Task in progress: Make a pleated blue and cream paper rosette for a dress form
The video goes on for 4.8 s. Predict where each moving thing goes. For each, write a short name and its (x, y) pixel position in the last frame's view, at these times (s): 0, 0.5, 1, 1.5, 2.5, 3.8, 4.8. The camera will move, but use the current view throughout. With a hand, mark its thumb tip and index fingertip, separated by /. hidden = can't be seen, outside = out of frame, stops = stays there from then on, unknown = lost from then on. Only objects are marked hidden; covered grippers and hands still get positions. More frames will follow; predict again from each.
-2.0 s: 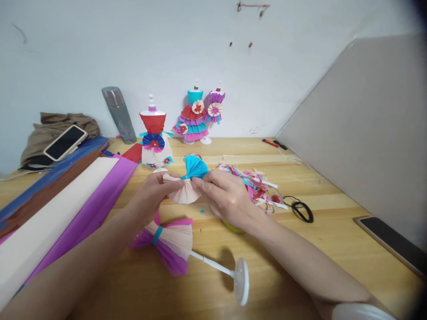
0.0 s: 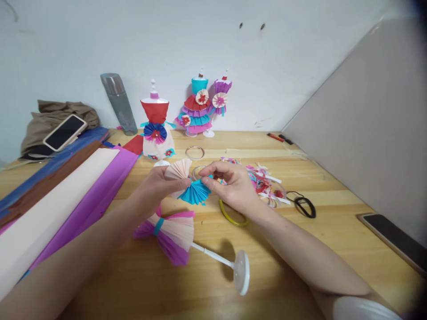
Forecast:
blue and cream pleated paper rosette: (189, 181) (171, 165) (178, 189) (174, 189) (171, 194) stops
roll of white tape: (200, 173) (200, 173) (204, 175) (206, 171) (205, 178) (218, 167) hidden
scissors with red and yellow handles: (229, 208) (229, 208) (229, 208) (229, 208) (229, 208) (247, 188) (235, 204)
left hand: (197, 182)/(190, 182) (178, 165)/(175, 161) (183, 189)/(184, 178) (178, 182)/(172, 174) (187, 184)/(185, 190) (192, 173)/(188, 175) (211, 191)/(205, 192)
right hand: (201, 179)/(199, 179) (216, 171)/(210, 172) (211, 183)/(209, 186) (214, 178)/(213, 181) (214, 179)/(216, 178) (252, 191)/(236, 180) (241, 198)/(222, 204)

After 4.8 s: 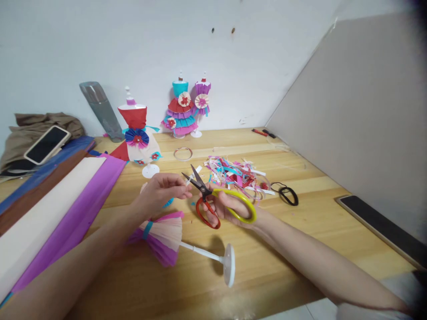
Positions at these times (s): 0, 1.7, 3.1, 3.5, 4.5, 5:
blue and cream pleated paper rosette: (165, 204) (165, 204) (165, 204) (165, 204) (160, 195) (168, 196)
small thin strip of tape: (188, 179) (168, 167) hidden (161, 169) (221, 129) (191, 160)
left hand: (193, 191)/(188, 192) (168, 175)/(166, 181) (155, 170)/(155, 172) (164, 178)/(162, 181) (155, 192)/(136, 199) (156, 191)/(145, 194)
right hand: (220, 194)/(206, 202) (203, 177)/(201, 181) unknown

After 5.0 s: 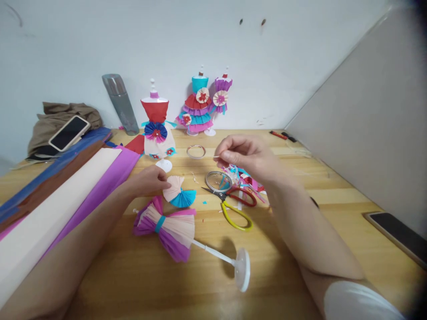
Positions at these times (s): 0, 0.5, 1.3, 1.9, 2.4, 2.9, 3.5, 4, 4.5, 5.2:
blue and cream pleated paper rosette: (179, 192) (186, 172) (181, 174) (182, 171) (182, 189) (182, 199) (181, 203) (182, 205) (182, 207) (175, 205)
small thin strip of tape: (213, 157) (198, 180) (196, 177) (194, 174) (194, 189) (194, 188) hidden hidden hidden hidden
left hand: (169, 185)/(159, 187) (179, 167)/(170, 171) (186, 172)/(183, 166) (186, 168)/(185, 163) (188, 182)/(181, 185) (191, 190)/(186, 191) (194, 194)/(182, 196) (191, 195)/(183, 197) (196, 201)/(180, 200) (187, 200)/(175, 200)
right hand: (218, 154)/(222, 159) (198, 179)/(208, 181) unknown

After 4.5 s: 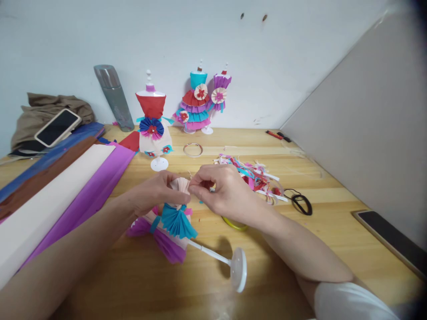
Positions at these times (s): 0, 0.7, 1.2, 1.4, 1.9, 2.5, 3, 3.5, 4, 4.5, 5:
blue and cream pleated paper rosette: (178, 207) (171, 205) (172, 209) (174, 205) (174, 202) (177, 189) (180, 194) (180, 180) (178, 176) (180, 182) (181, 190)
left hand: (193, 202)/(176, 200) (184, 201)/(171, 200) (186, 206)/(175, 204) (188, 205)/(175, 202) (185, 202)/(175, 199) (182, 187)/(183, 185) (186, 192)/(186, 188) (183, 177)/(182, 171) (183, 170)/(181, 169) (184, 179)/(186, 174) (186, 187)/(189, 180)
right hand: (193, 187)/(192, 193) (189, 178)/(187, 182) (183, 191)/(192, 193) (185, 188)/(194, 190) (186, 187)/(194, 186) (192, 178)/(200, 178) (191, 178)/(199, 177) (200, 166)/(205, 168) (196, 180)/(195, 187) (198, 177)/(195, 184) (196, 176)/(199, 183)

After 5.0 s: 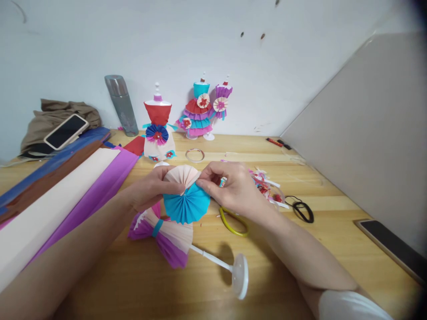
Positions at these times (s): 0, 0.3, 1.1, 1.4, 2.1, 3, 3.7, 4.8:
blue and cream pleated paper rosette: (185, 193) (187, 195) (186, 195) (185, 194) (185, 193) (186, 181) (183, 181) (183, 188)
right hand: (200, 180)/(202, 187) (200, 181)/(203, 189) (199, 180)/(204, 188) (198, 180)/(204, 187) (199, 179)/(195, 177) (203, 171)/(202, 177) (203, 173)/(203, 170) (196, 186)/(192, 190)

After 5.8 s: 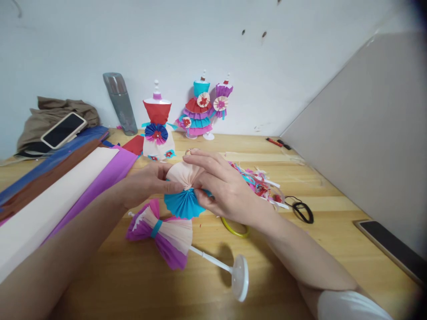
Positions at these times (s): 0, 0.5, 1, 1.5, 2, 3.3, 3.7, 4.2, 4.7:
blue and cream pleated paper rosette: (185, 189) (183, 185) (181, 187) (181, 179) (182, 179) (183, 189) (182, 189) (183, 194) (185, 195)
left hand: (188, 188)/(190, 183) (188, 185)/(192, 177) (186, 190)/(192, 181) (186, 179)/(191, 172) (188, 181)/(191, 173) (189, 191)/(191, 186) (188, 192)/(189, 188) (190, 198)/(189, 195) (189, 194)/(197, 190)
right hand: (196, 186)/(192, 190) (199, 187)/(197, 185) (202, 186)/(198, 185) (207, 175)/(212, 177) (201, 177)/(205, 183) (200, 183)/(201, 189) (198, 188)/(196, 190) (195, 189)/(196, 198) (202, 188)/(201, 196)

